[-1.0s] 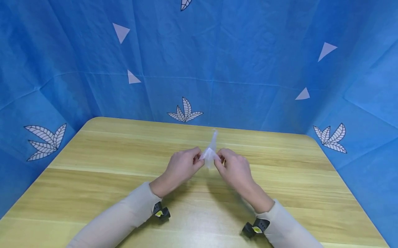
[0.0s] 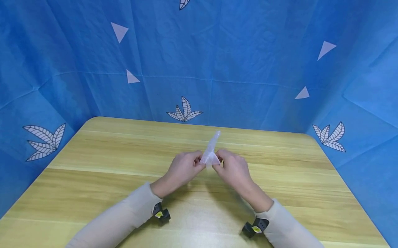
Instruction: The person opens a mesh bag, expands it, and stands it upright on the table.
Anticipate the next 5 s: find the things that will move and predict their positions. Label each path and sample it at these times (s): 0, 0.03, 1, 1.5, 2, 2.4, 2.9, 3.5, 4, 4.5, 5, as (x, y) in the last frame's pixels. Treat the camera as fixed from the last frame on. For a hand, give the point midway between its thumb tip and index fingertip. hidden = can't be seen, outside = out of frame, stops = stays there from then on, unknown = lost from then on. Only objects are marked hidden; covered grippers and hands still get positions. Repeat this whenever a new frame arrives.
white mesh drawstring bag: (211, 152) (211, 152) (211, 160) (210, 163) (210, 163) (210, 162) (208, 163) (205, 156) (210, 150) stops
left hand: (204, 163) (204, 163) (206, 159) (204, 158) (205, 158) (204, 158) (204, 156) (201, 153) (205, 159) stops

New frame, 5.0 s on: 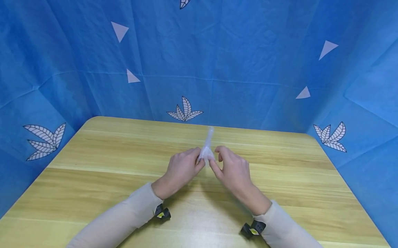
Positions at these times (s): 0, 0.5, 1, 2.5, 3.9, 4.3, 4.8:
white mesh drawstring bag: (208, 151) (211, 148) (211, 149) (215, 141) (211, 145) (210, 147) (209, 150)
left hand: (202, 159) (202, 159) (200, 156) (201, 142) (200, 143) (203, 146) (202, 152)
right hand: (214, 155) (220, 150) (225, 149) (228, 140) (224, 143) (221, 146) (218, 152)

